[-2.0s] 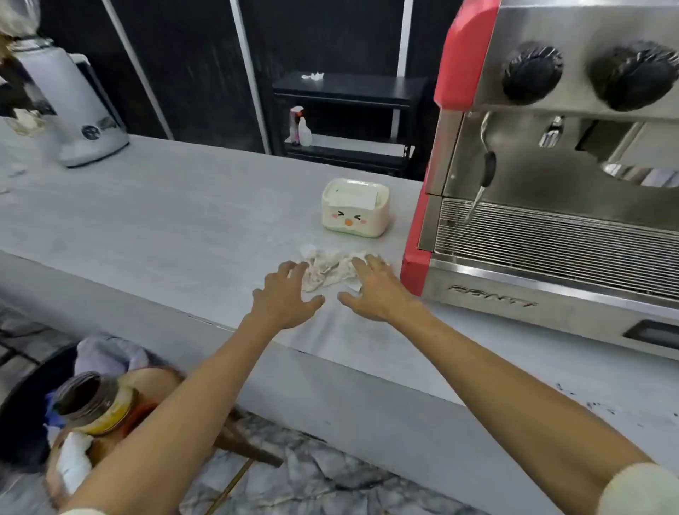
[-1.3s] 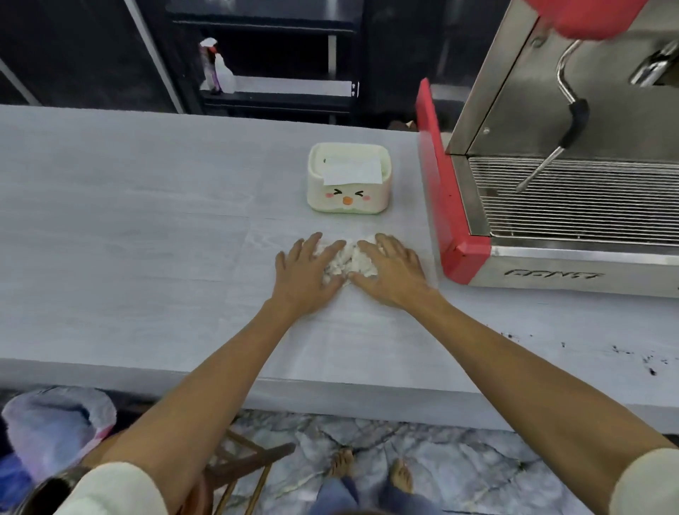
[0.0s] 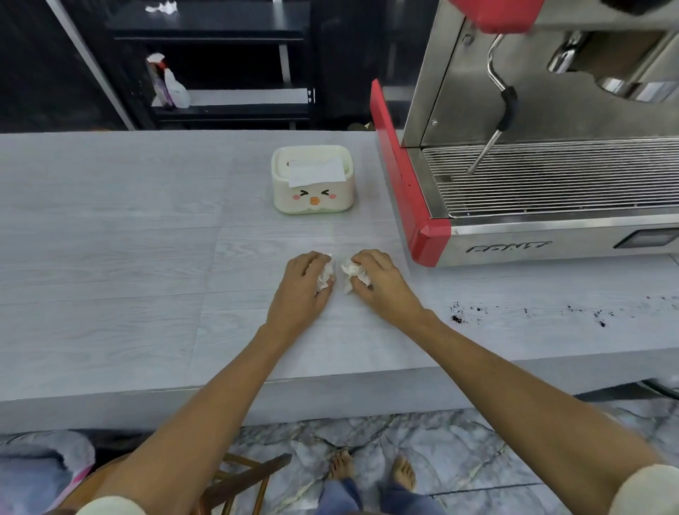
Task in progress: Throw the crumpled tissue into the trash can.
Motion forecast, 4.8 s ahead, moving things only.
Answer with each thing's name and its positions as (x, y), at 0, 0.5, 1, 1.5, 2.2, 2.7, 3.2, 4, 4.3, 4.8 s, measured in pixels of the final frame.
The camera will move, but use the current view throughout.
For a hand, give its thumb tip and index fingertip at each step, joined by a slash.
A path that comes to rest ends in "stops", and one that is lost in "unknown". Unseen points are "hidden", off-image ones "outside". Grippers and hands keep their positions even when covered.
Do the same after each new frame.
crumpled white tissue: (326, 275) (380, 296) (576, 360) outside outside outside outside outside outside outside
crumpled white tissue: (354, 273) (412, 300) (606, 366) outside outside outside outside outside outside outside
left hand: (328, 281)/(326, 260) (383, 304)/(383, 281) (577, 369)/(577, 344) outside outside outside outside outside/(673, 336) outside/(668, 323) outside
right hand: (355, 279)/(354, 260) (413, 308)/(415, 287) (603, 373)/(607, 351) outside outside outside outside outside outside outside

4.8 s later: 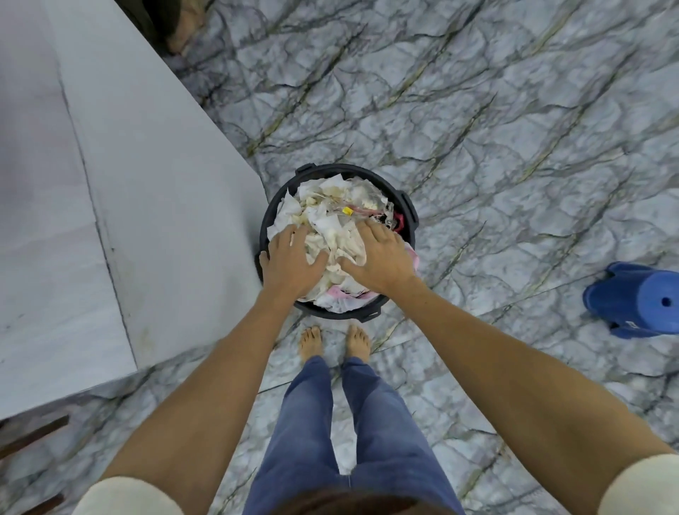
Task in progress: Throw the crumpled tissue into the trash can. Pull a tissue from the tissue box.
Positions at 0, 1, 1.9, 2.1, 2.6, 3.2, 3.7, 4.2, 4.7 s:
left hand: (325, 251)/(309, 230) (242, 298)/(188, 238) outside outside outside outside outside outside outside
right hand: (340, 257)/(360, 224) (283, 310)/(307, 218) outside outside outside outside outside outside outside

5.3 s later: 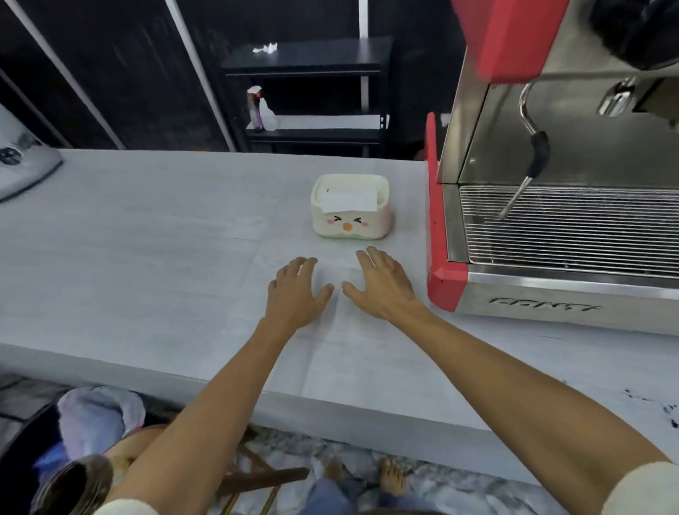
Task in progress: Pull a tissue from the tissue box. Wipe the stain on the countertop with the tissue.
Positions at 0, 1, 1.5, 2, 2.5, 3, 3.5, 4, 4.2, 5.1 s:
flat white tissue sheet: (350, 199) (344, 199) (338, 203) (341, 221) (376, 307) (407, 373) (380, 375) (387, 372) (384, 368) (445, 370)
left hand: (331, 285)/(312, 259) (343, 219)/(327, 179) (336, 219)/(326, 179) (332, 239)/(317, 196) (354, 319)/(337, 273) (363, 343)/(351, 303) (348, 329)/(340, 299) (354, 334)/(347, 305) (357, 338)/(350, 310) (399, 362)/(396, 330)
right hand: (344, 282)/(363, 249) (353, 209)/(361, 192) (355, 207)/(353, 199) (361, 243)/(361, 230) (402, 312)/(394, 291) (421, 337)/(413, 317) (398, 354)/(387, 336) (390, 393)/(403, 366) (383, 393)/(399, 370) (414, 387)/(434, 359)

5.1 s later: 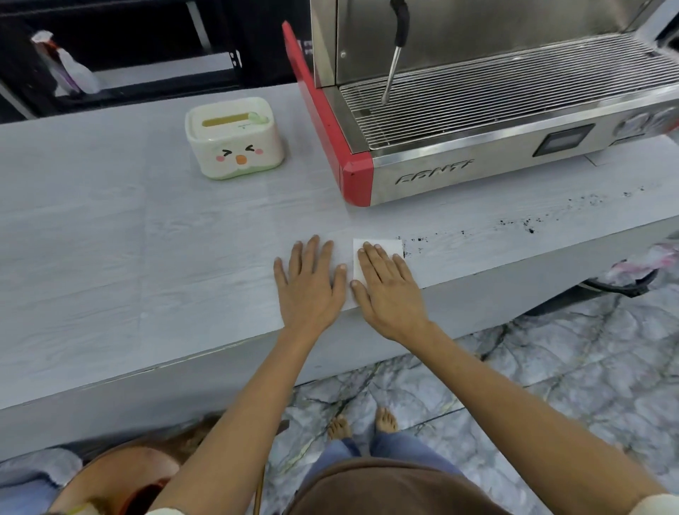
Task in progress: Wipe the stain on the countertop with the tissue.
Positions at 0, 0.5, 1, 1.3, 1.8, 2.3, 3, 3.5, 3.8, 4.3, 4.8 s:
flat white tissue sheet: (378, 258) (400, 248) (444, 224) (422, 241) (447, 224) (480, 218) (454, 229) (490, 213) (517, 210) (550, 201) (511, 216)
left hand: (338, 266)/(325, 243) (353, 261)/(337, 238) (385, 250)/(368, 230) (397, 247)/(385, 227) (412, 235)/(394, 217) (420, 237)/(401, 215) (427, 236)/(410, 215) (455, 231)/(437, 211) (468, 228)/(450, 208) (484, 223)/(464, 205) (491, 208)/(470, 197)
right hand: (358, 281)/(366, 253) (388, 268)/(389, 242) (441, 237)/(435, 220) (419, 266)/(413, 248) (442, 246)/(431, 227) (470, 238)/(464, 221) (455, 253)/(445, 236) (486, 237)/(480, 220) (514, 232)/(507, 216) (551, 221)/(538, 207) (514, 240)/(503, 225)

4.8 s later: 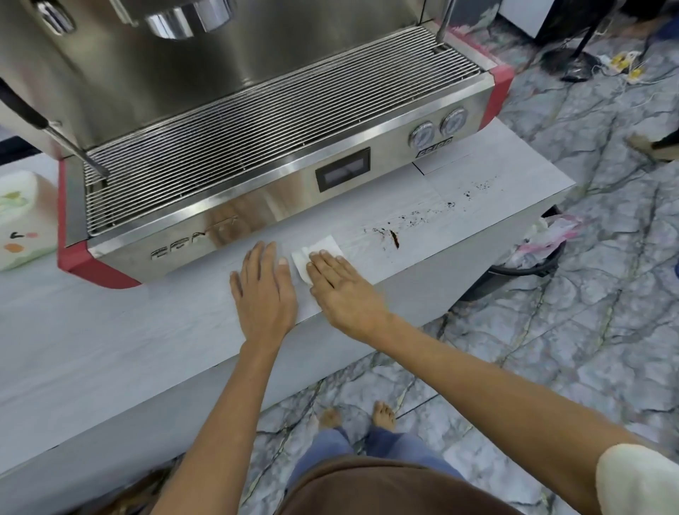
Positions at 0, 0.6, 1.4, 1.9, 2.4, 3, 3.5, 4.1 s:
flat white tissue sheet: (316, 258) (367, 229) (408, 204) (431, 188) (401, 222) (442, 193) (470, 176) (406, 212)
left hand: (275, 262)/(269, 245) (319, 254)/(307, 232) (339, 257)/(324, 229) (347, 250)/(335, 226) (368, 235)/(355, 217) (393, 228)/(376, 209) (393, 230)/(375, 210) (388, 224)/(374, 208)
right hand: (317, 287)/(315, 268) (363, 255)/(363, 234) (407, 228)/(403, 211) (434, 199)/(428, 187) (405, 248)/(397, 231) (442, 216)/(434, 203) (472, 198)/(462, 185) (411, 235)/(404, 221)

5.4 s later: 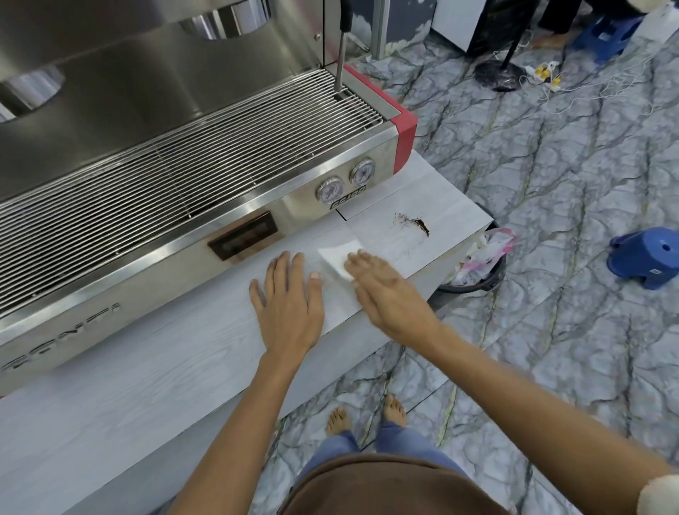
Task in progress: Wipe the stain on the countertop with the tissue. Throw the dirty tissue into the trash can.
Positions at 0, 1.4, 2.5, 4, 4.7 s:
flat white tissue sheet: (342, 259) (366, 241) (401, 215) (476, 186) (487, 195)
left hand: (309, 274)/(298, 256) (332, 245)/(323, 230) (368, 228)/(353, 216) (443, 190)/(420, 182) (492, 188)/(475, 184)
right hand: (358, 284)/(350, 263) (351, 279)/(347, 249) (399, 236)/(390, 214) (482, 196)/(469, 188) (499, 190)/(493, 199)

